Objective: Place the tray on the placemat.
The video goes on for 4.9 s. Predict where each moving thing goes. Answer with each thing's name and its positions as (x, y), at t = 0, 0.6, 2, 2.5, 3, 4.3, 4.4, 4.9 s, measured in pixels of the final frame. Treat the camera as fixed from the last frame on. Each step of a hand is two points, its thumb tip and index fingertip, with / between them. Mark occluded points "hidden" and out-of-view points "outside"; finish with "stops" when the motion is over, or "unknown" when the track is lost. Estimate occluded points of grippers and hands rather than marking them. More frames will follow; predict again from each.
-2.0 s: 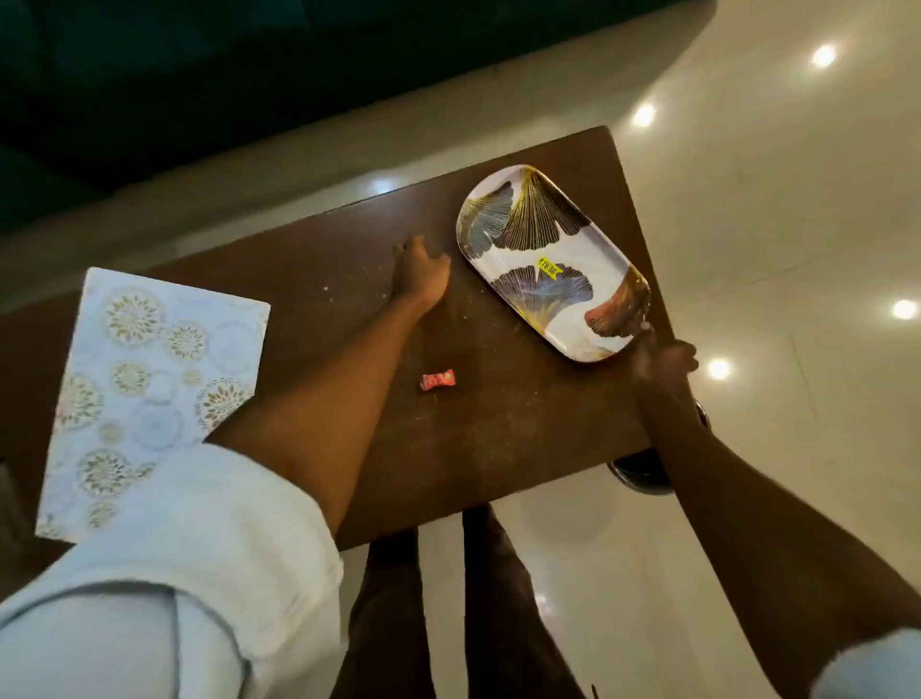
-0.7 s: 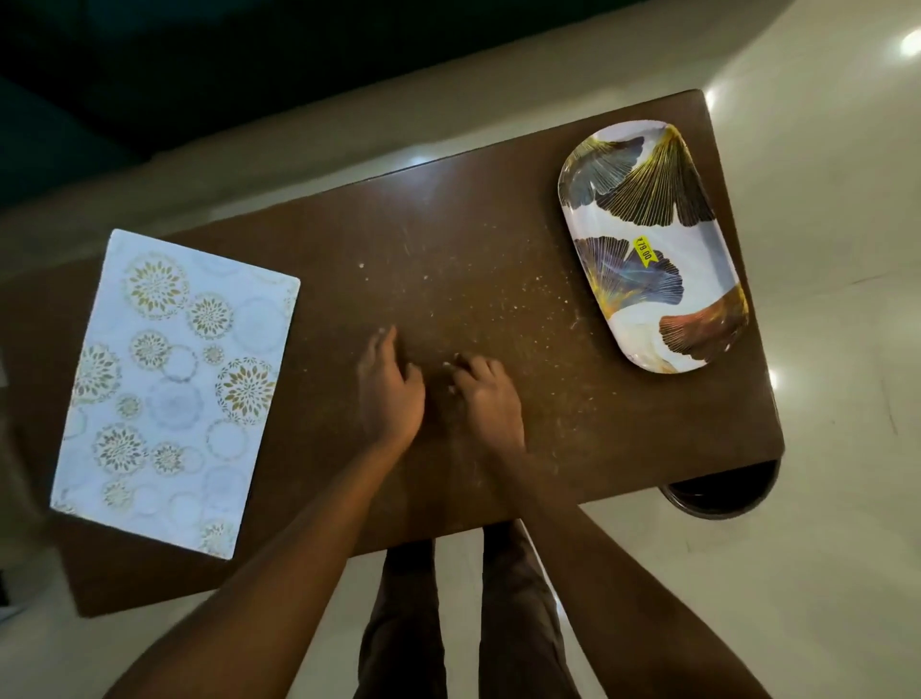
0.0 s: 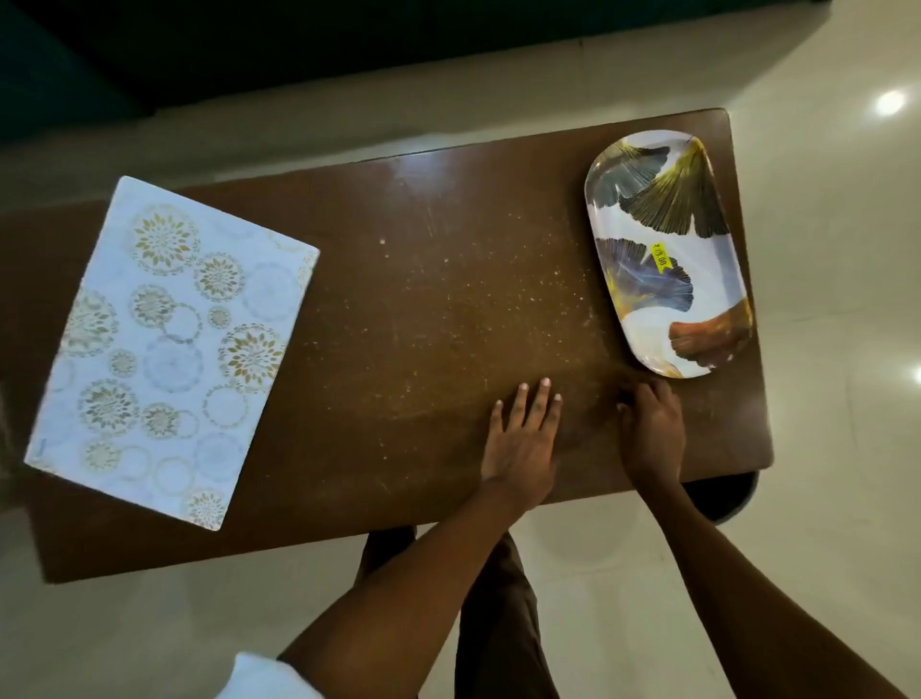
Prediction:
white placemat with gold circles: (173, 353) (150, 361) (365, 326) (371, 327) (376, 332) (389, 339) stops
left hand: (551, 458)/(551, 393) (192, 438)/(126, 444) (309, 404)/(271, 339) (310, 408)/(271, 343) (313, 420)/(274, 353) (397, 342)/(357, 274) (451, 298)/(414, 228) (654, 194)/(646, 145)
right hand: (630, 411)/(630, 400) (253, 344)/(233, 278) (416, 396)/(471, 341) (414, 398)/(473, 330) (416, 404)/(476, 333) (531, 351)/(606, 303) (593, 337)/(686, 299) (725, 370)/(744, 404)

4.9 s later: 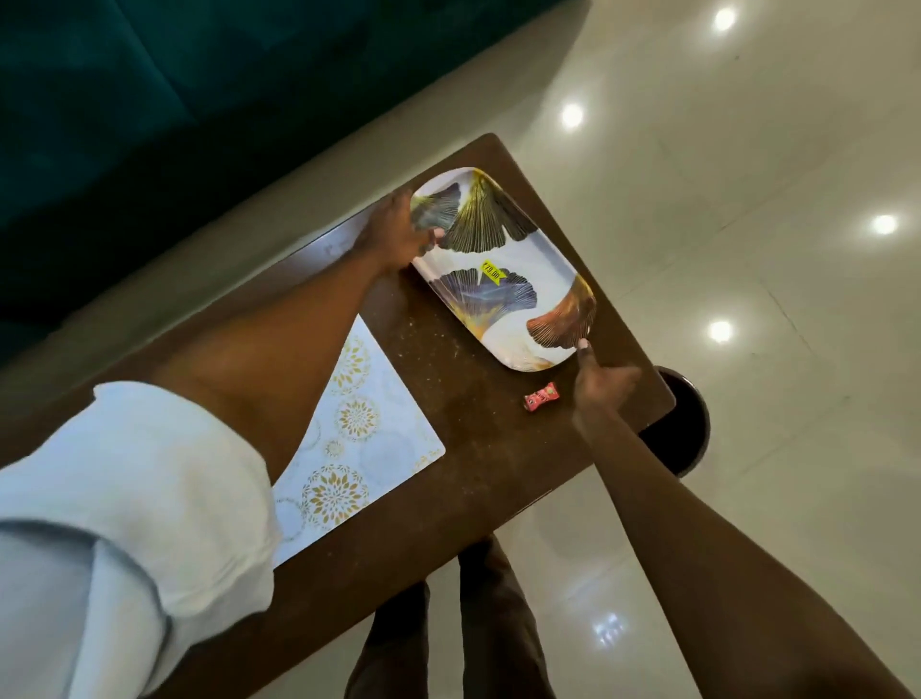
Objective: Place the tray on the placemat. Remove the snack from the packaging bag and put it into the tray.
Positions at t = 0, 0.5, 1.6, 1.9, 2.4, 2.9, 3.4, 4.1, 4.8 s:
oval tray with leaf pattern: (502, 270) (495, 273) (266, 424) (279, 452) (278, 444) (276, 445) (271, 447) (234, 449) (234, 449)
left hand: (441, 232)/(421, 195) (425, 192)/(425, 189) (145, 493)/(152, 493) (165, 520)/(171, 519) (163, 505)/(166, 502) (163, 507)/(166, 504) (154, 507)/(162, 507) outside outside
right hand: (580, 345)/(618, 364) (572, 355)/(578, 352) (364, 372)/(364, 360) (369, 393)/(367, 381) (371, 388)/(371, 377) (371, 386)/(370, 375) (370, 387)/(373, 376) (295, 466)/(307, 459) outside

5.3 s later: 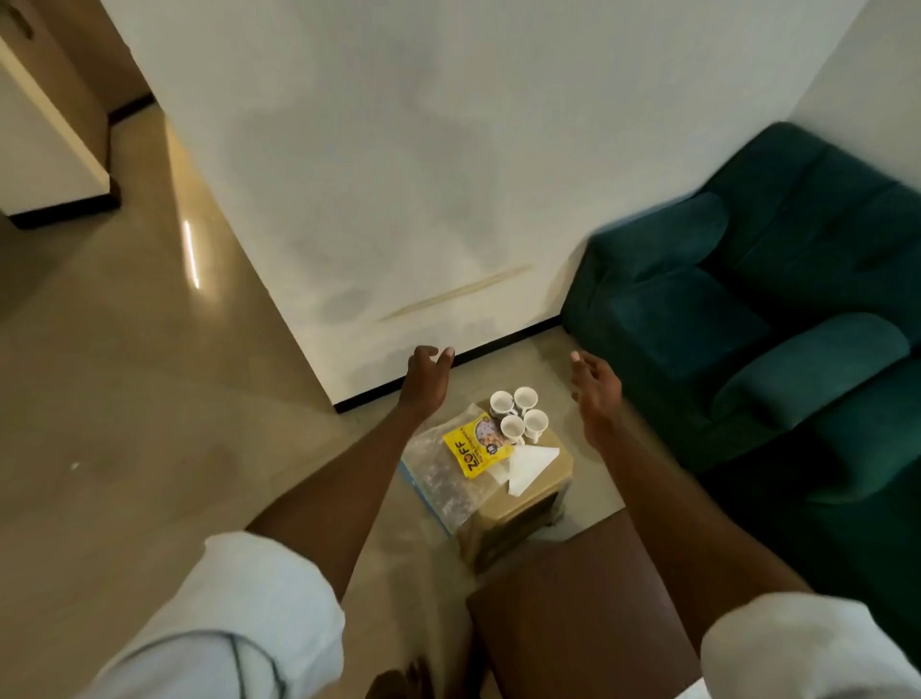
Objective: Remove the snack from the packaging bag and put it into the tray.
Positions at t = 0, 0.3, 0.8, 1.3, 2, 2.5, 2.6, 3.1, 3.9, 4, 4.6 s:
clear zip bag with blue seal: (455, 468) (455, 468) (455, 468) (448, 466) (427, 442) (409, 449) (412, 441) (512, 448) outside outside outside
yellow snack packet: (478, 444) (478, 444) (478, 444) (472, 440) (428, 442) (413, 462) (410, 454) (504, 426) outside outside outside
yellow snack packet: hidden hidden hidden hidden hidden (413, 476) (403, 465) (492, 427) (817, 659) (864, 692) outside
left hand: (448, 352)/(437, 358) (425, 362)/(415, 373) (413, 466)/(402, 482) (424, 473)/(424, 479) (416, 390)/(391, 400) (367, 417)/(372, 420) (376, 401)/(378, 400) (548, 376)/(536, 366) outside outside outside
right hand: (575, 358)/(578, 360) (500, 352)/(508, 351) (455, 452)/(465, 433) (455, 465)/(464, 445) (442, 417)/(433, 414) (428, 399)/(406, 391) (428, 394)/(413, 387) (560, 443)/(552, 431) outside outside outside

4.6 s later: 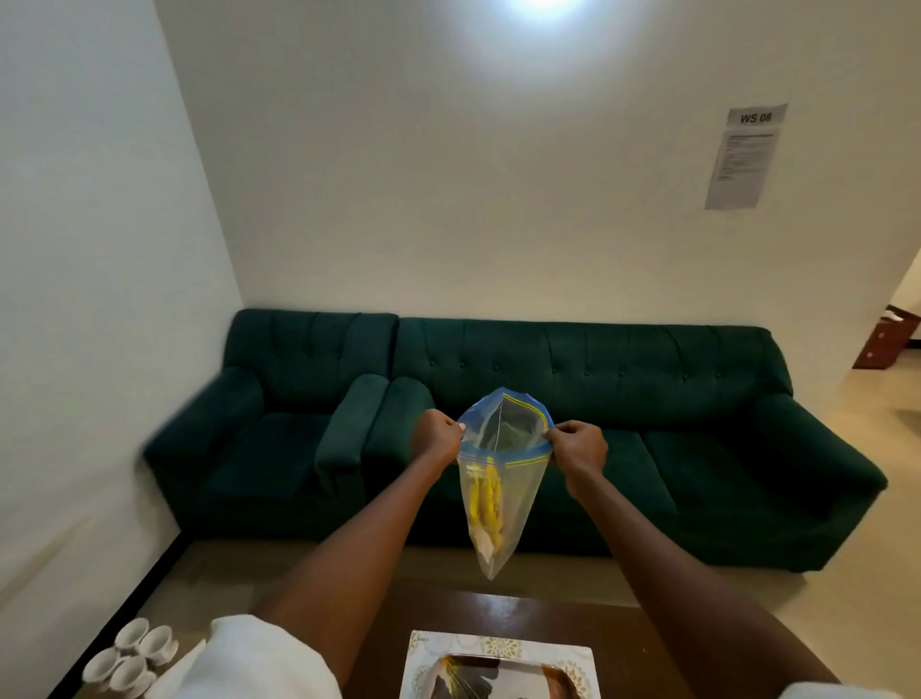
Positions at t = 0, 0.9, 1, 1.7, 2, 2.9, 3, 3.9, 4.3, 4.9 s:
clear zip bag with blue seal: (501, 476) (481, 499) (470, 507) (491, 565) (481, 586) (387, 606) (374, 610) (363, 614) (356, 613) (380, 607)
yellow snack packet: (492, 499) (479, 528) (469, 534) (473, 607) (464, 615) (492, 528) (495, 550) (458, 644) (452, 656) (451, 661)
yellow snack packet: (476, 502) (455, 541) (445, 546) (447, 619) (437, 641) (361, 643) (353, 639) (362, 618) (348, 617) (354, 616)
left hand: (459, 427)/(456, 445) (459, 432)/(458, 447) (457, 438)/(459, 450) (470, 491)/(469, 504) (455, 503)/(453, 515) (359, 548)/(359, 551) (344, 557)/(346, 563) (322, 598)/(319, 594) (316, 600)/(315, 592) (343, 596)/(343, 596)
right hand: (548, 436)/(547, 437) (529, 427)/(540, 434) (501, 431)/(507, 437) (490, 529)/(506, 526) (485, 543)/(493, 539) (506, 519)/(511, 518) (507, 539)/(512, 538) (442, 642)/(452, 621) (429, 652)/(442, 630) (366, 614)/(373, 618)

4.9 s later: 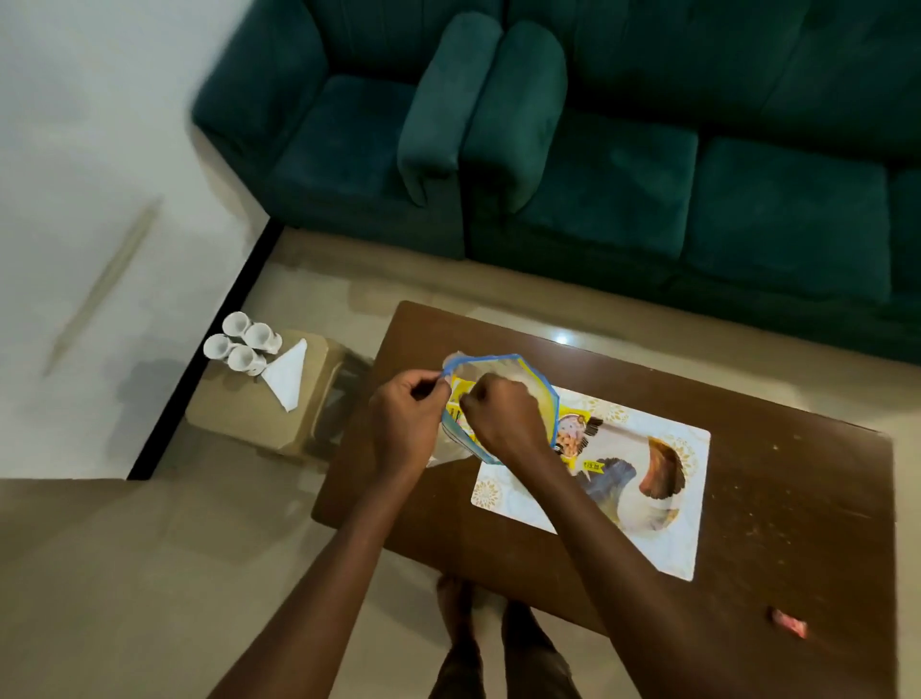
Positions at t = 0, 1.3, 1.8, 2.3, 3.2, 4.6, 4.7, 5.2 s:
clear zip bag with blue seal: (497, 404) (511, 402) (460, 402) (446, 401) (444, 411) (836, 435) (911, 436) outside
yellow snack packet: (460, 401) (574, 351) (592, 456) (565, 462) stops
left hand: (446, 380)/(446, 377) (440, 382)/(442, 384) (396, 387)/(392, 382) (387, 394)/(386, 391) (377, 332)/(390, 343) (721, 367)/(683, 387) (739, 362)/(728, 383) (763, 444)/(684, 409)
right hand: (476, 399)/(483, 401) (606, 360)/(605, 368) (607, 453)/(616, 444) (538, 453)/(557, 443) (538, 395)/(495, 329) outside outside outside

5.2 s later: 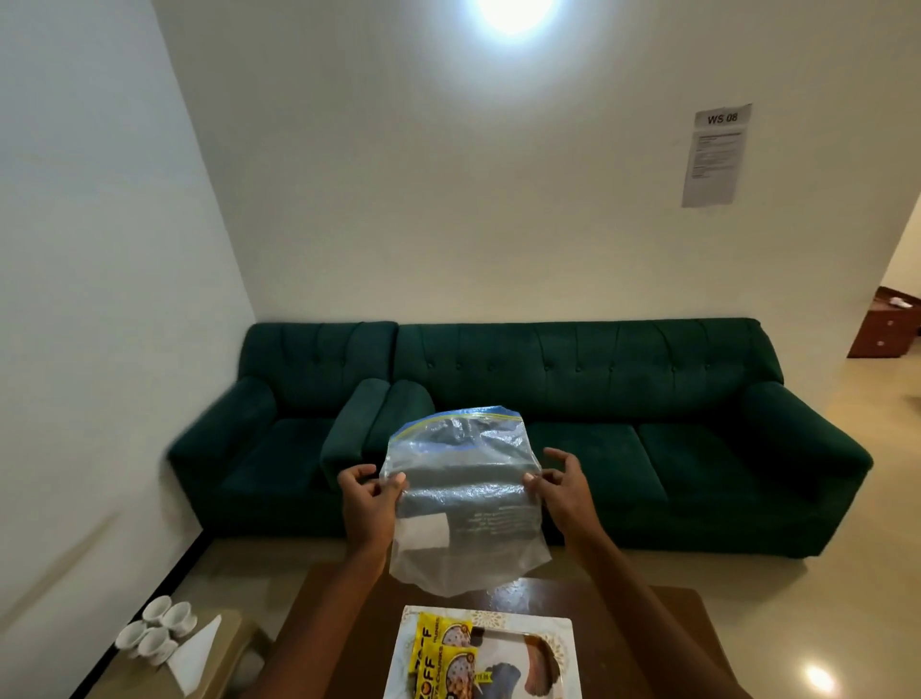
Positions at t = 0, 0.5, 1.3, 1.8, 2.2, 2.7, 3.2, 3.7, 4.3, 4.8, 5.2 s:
clear zip bag with blue seal: (463, 500) (459, 496) (454, 523) (449, 480) (449, 483) (453, 441) (482, 495) outside outside outside outside
left hand: (399, 477)/(378, 473) (407, 491)/(390, 475) (428, 463)/(419, 441) (434, 489)/(441, 475) (424, 488)/(429, 478) (398, 467)/(439, 485) (483, 490)/(481, 496) outside outside outside outside
right hand: (522, 479)/(536, 458) (501, 494)/(510, 471) (455, 513)/(456, 490) (450, 479)/(455, 475) (472, 488)/(463, 484) (489, 486)/(471, 463) (515, 549)/(497, 521) outside outside outside outside

